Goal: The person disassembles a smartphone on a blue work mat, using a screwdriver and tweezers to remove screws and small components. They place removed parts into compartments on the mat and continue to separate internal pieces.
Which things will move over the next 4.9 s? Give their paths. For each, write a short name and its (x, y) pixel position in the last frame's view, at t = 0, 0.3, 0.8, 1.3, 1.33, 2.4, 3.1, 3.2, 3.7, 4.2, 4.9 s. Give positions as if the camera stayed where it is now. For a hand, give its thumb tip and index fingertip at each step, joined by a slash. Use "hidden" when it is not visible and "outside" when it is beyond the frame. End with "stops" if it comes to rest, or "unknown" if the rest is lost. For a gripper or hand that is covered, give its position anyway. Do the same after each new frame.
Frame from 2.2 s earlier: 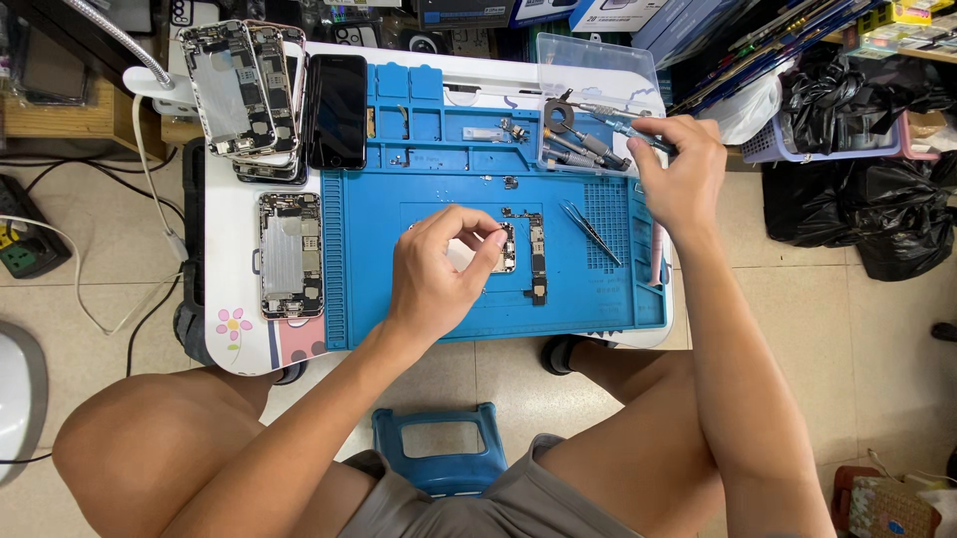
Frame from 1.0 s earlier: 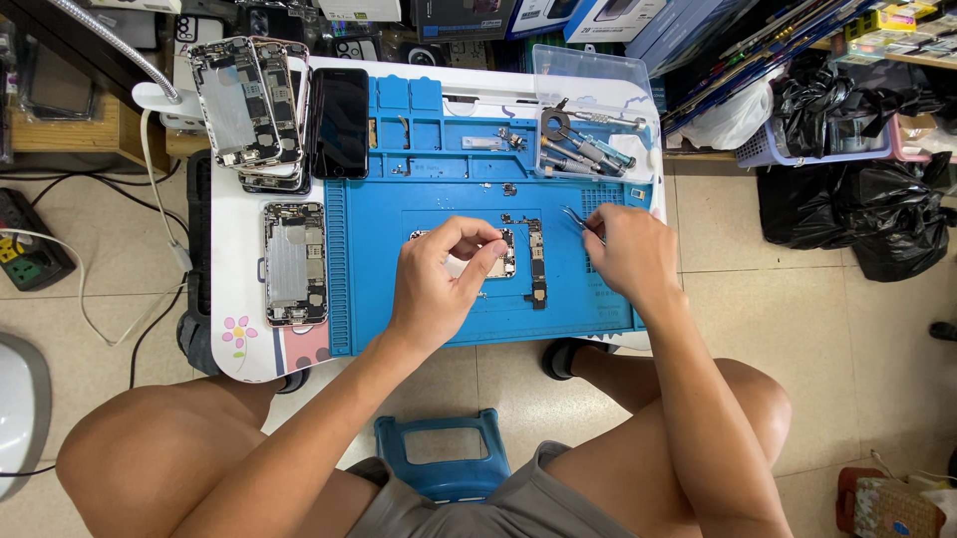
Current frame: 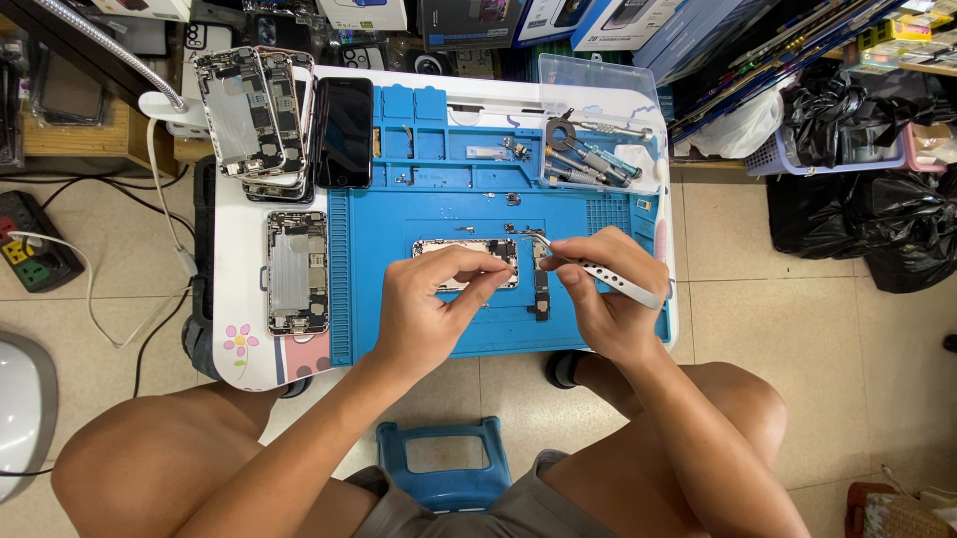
curved metal tweezers: (597, 271) (607, 290) (600, 299) (592, 301) (592, 300) (590, 294) (576, 288) (575, 291) (515, 334) (512, 334) (539, 312)
tiny metal bracket: (511, 267) (510, 272) (515, 274) (516, 274) (515, 274) (513, 269) (513, 274) (514, 279) (481, 304) stops
left hand: (506, 271)/(510, 267) (507, 273)/(508, 271) (510, 274)/(511, 273) (510, 276)/(511, 274) (510, 276)/(511, 274) (508, 273)/(507, 272) (510, 281)/(514, 269) (505, 284)/(510, 269) (474, 291)/(468, 280) (474, 292)/(465, 294) (452, 287)/(450, 306)
right hand: (558, 260)/(548, 248) (567, 276)/(559, 272) (564, 297)/(554, 289) (557, 296)/(550, 290) (558, 296)/(550, 290) (551, 286)/(546, 281) (547, 272)/(540, 270) (547, 277)/(539, 275) (507, 323)/(495, 320) (500, 324)/(489, 322) (517, 303)/(514, 300)

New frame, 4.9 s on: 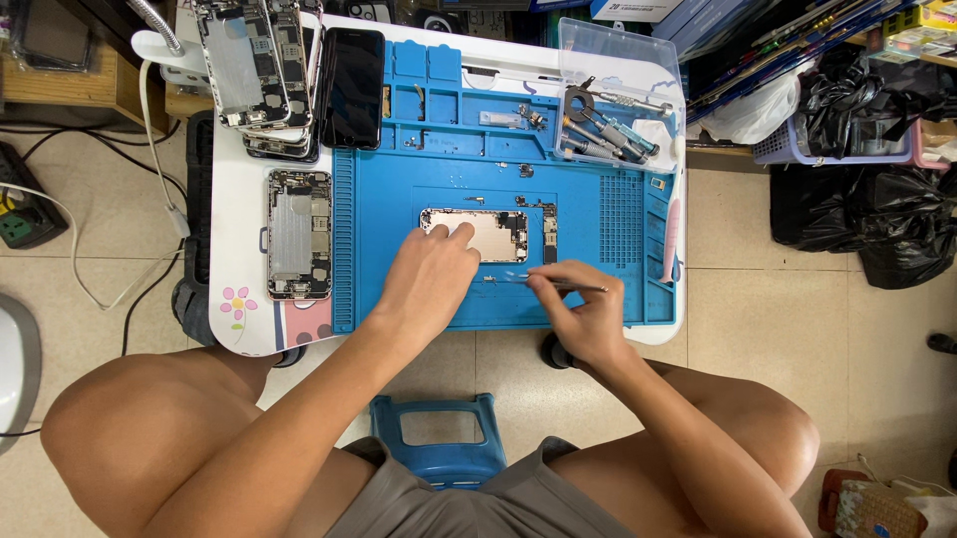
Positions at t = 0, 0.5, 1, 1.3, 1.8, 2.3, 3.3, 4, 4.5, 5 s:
curved metal tweezers: (561, 284) (607, 210) (584, 204) (578, 210) (542, 208) (530, 209) (535, 212) (547, 211) (549, 210) (555, 232)
left hand: (459, 260)/(456, 279) (453, 264)/(456, 275) (482, 242)/(489, 221) (483, 240)/(495, 216) (483, 237)/(495, 217) (484, 237)/(492, 219) (483, 239)/(498, 209) (483, 241)/(494, 223) (498, 225)/(498, 226) (498, 225)/(498, 235)
right hand: (529, 277)/(526, 274) (583, 208)/(581, 211) (573, 213)/(566, 183) (577, 217)/(575, 196) (539, 210)/(536, 205) (534, 208)/(531, 203) (534, 213)/(531, 212) (541, 214)/(534, 213) (549, 214)/(542, 210) (555, 236)/(548, 230)

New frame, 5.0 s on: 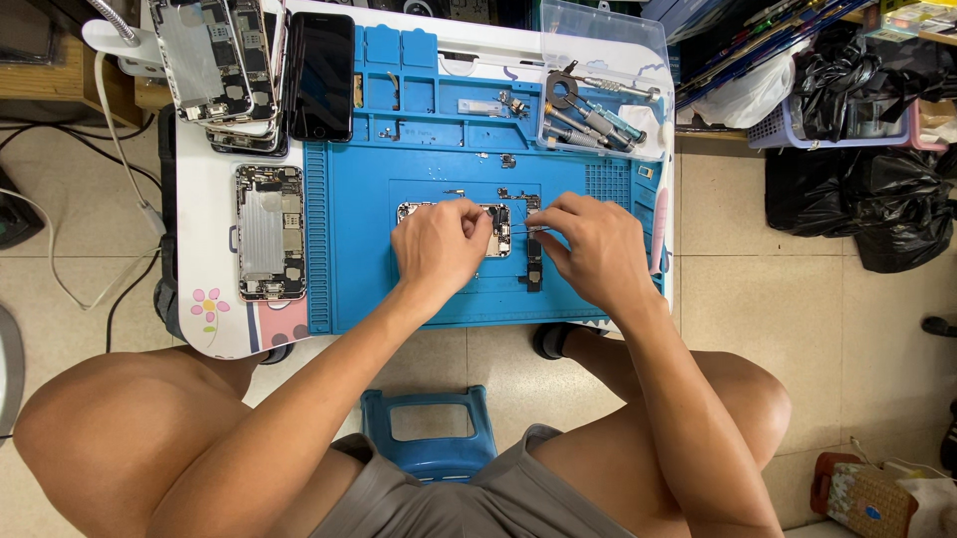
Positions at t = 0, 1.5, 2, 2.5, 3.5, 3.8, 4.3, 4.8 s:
curved metal tweezers: (538, 227) (544, 220) (537, 200) (466, 119) (528, 174) (545, 233) (532, 245) (527, 249)
black flex cable assembly: (496, 218) (489, 206) (476, 195) (414, 117) (374, 125) stops
left hand: (480, 220)/(481, 230) (475, 212)/(485, 214) (467, 205)/(471, 208) (494, 282)/(487, 257) (492, 287)/(490, 248) stops
right hand: (539, 232)/(531, 225) (506, 227)/(497, 237) (492, 207)/(490, 207) (448, 122)/(442, 117) (516, 167)/(500, 164) (539, 233)/(535, 229) (532, 251)/(531, 244) (532, 247)/(526, 250)

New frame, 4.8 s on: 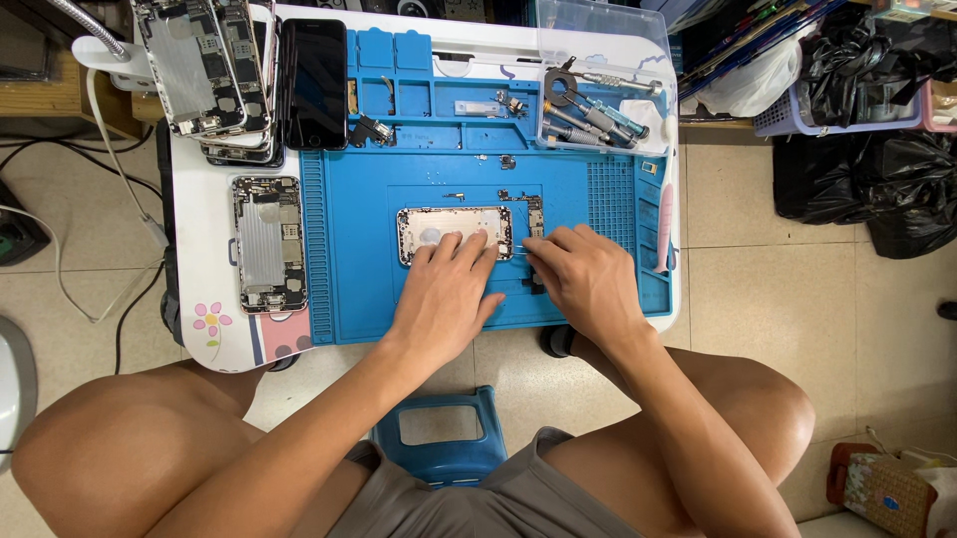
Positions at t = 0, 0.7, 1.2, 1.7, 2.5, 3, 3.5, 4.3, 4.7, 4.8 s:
curved metal tweezers: (531, 251) (516, 242) (538, 246) (534, 246) (501, 184) (435, 127) (553, 199) (534, 238) (527, 233) (517, 216)
small silver phone component: hidden (493, 241) (491, 232) (486, 231) (483, 230) (484, 226) (423, 140) (414, 135) (409, 141) (404, 135)
left hand: (500, 295)/(495, 252) (494, 249)/(486, 224) (489, 237)/(493, 220) (484, 239)/(488, 226) (481, 236)/(485, 215) (484, 235)/(484, 215) (415, 150)/(426, 131) (410, 145)/(411, 131) (407, 148)/(412, 129) (400, 152)/(406, 136)
right hand: (536, 250)/(530, 252) (528, 245)/(521, 242) (536, 245)/(535, 243) (539, 243)/(532, 246) (506, 185)/(497, 188) (446, 130)/(438, 126) (554, 204)/(545, 202) (538, 241)/(534, 239) (530, 234)/(527, 235) (524, 217)/(518, 219)

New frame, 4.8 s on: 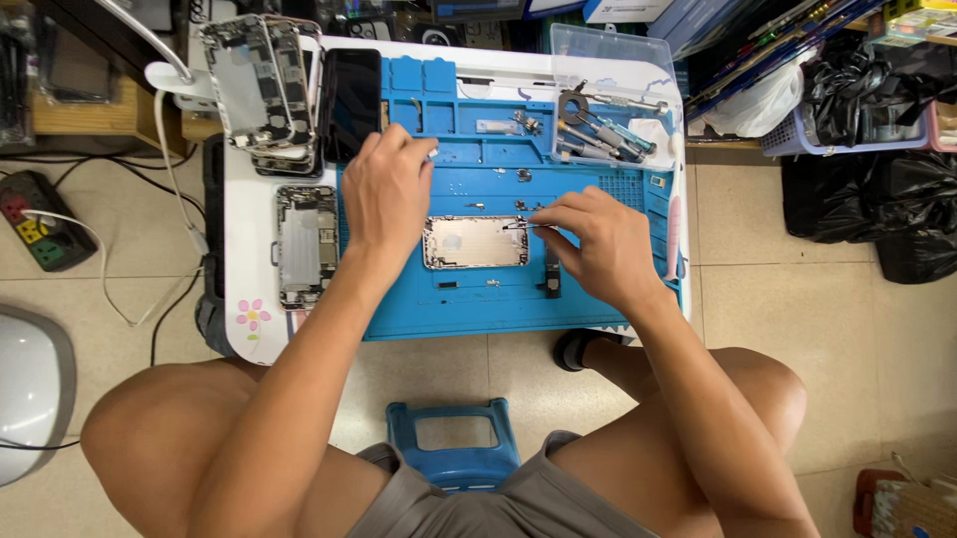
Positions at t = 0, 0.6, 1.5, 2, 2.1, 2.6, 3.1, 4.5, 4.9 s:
blue precision screwdriver: (628, 136) (628, 136) (628, 136) (628, 136) (628, 136) (628, 136) (625, 135) (625, 182) (609, 182)
curved metal tweezers: (532, 224) (443, 149) (604, 206) (608, 210) (614, 207) (617, 227) stops
left hand: (426, 165)/(432, 151) (431, 232)/(431, 213) (437, 262)/(441, 223) (449, 268)/(453, 217) (450, 267)/(451, 214) (451, 267)/(453, 217) (449, 266)/(451, 216) (486, 266)/(487, 245) (485, 251)/(488, 242)
right hand: (540, 223)/(534, 225) (470, 151)/(465, 146) (610, 211)/(606, 202) (611, 222)/(614, 211) (611, 220)/(614, 207) (641, 153)/(647, 147) (636, 144)/(637, 138) (609, 188)/(614, 185) (600, 173)/(602, 178)

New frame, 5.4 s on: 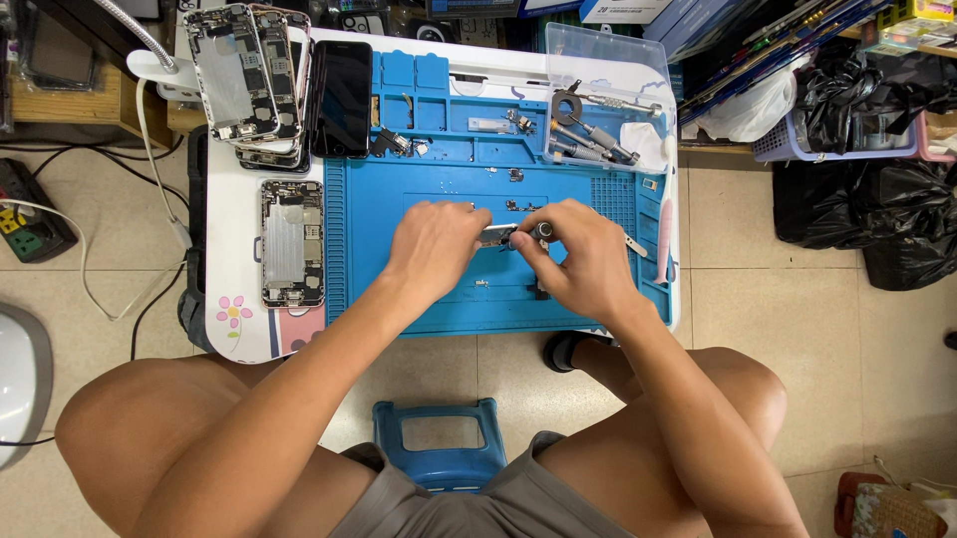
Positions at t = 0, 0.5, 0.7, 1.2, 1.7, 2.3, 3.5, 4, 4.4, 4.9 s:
blue precision screwdriver: (535, 233) (514, 228) (516, 228) (512, 228) (513, 227) (511, 228) hidden hidden hidden hidden
left hand: (471, 240)/(478, 229) (469, 240)/(479, 226) (470, 241)/(479, 226) (472, 238)/(482, 225) (471, 238)/(480, 227) (472, 239)/(483, 223) (432, 230)/(447, 228) (456, 240)/(448, 235) stops
right hand: (518, 232)/(523, 235) (505, 232)/(504, 230) (503, 230)/(503, 226) (503, 234)/(502, 230) (505, 231)/(504, 227) (500, 228)/(501, 225) (494, 215)/(492, 209) stops

